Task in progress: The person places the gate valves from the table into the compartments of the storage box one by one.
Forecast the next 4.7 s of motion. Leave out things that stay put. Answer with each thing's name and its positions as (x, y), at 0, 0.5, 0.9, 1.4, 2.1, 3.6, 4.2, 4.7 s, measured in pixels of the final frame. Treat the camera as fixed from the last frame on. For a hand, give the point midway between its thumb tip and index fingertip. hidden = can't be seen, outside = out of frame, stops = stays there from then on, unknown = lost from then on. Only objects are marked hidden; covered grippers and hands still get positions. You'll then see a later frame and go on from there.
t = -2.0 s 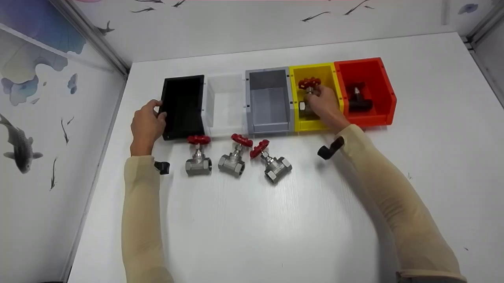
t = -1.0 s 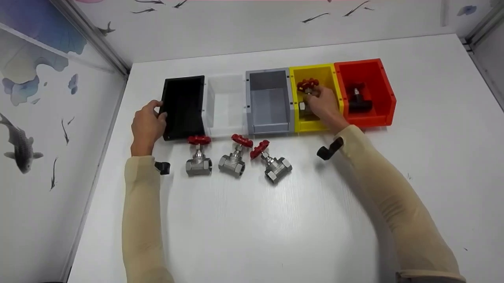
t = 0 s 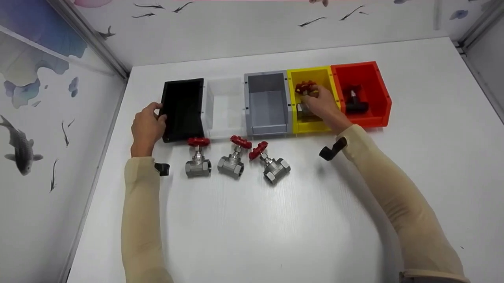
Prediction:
right hand: (309, 94) (309, 94) (309, 95) (308, 98) (295, 116) (273, 153) (269, 157) (267, 165)

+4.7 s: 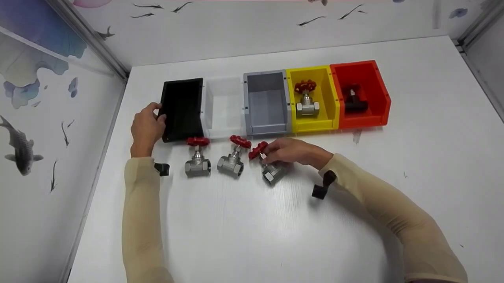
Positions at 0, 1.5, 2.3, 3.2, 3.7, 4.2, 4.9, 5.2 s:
silver gate valve with red handwheel: (269, 163) (274, 159) (275, 142) (274, 124) (270, 113) (265, 104) (264, 99) (263, 99)
right hand: (267, 164) (271, 154) (272, 136) (272, 118) (268, 111) (264, 102) (266, 95) (265, 95)

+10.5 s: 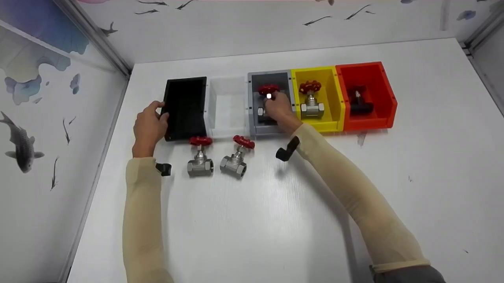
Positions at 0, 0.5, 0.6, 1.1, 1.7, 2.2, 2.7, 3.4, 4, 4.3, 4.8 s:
right hand: (273, 98) (271, 99) (271, 99) (273, 98) (272, 98) (272, 99) (269, 101) (266, 114) (292, 108) (311, 100) (357, 81)

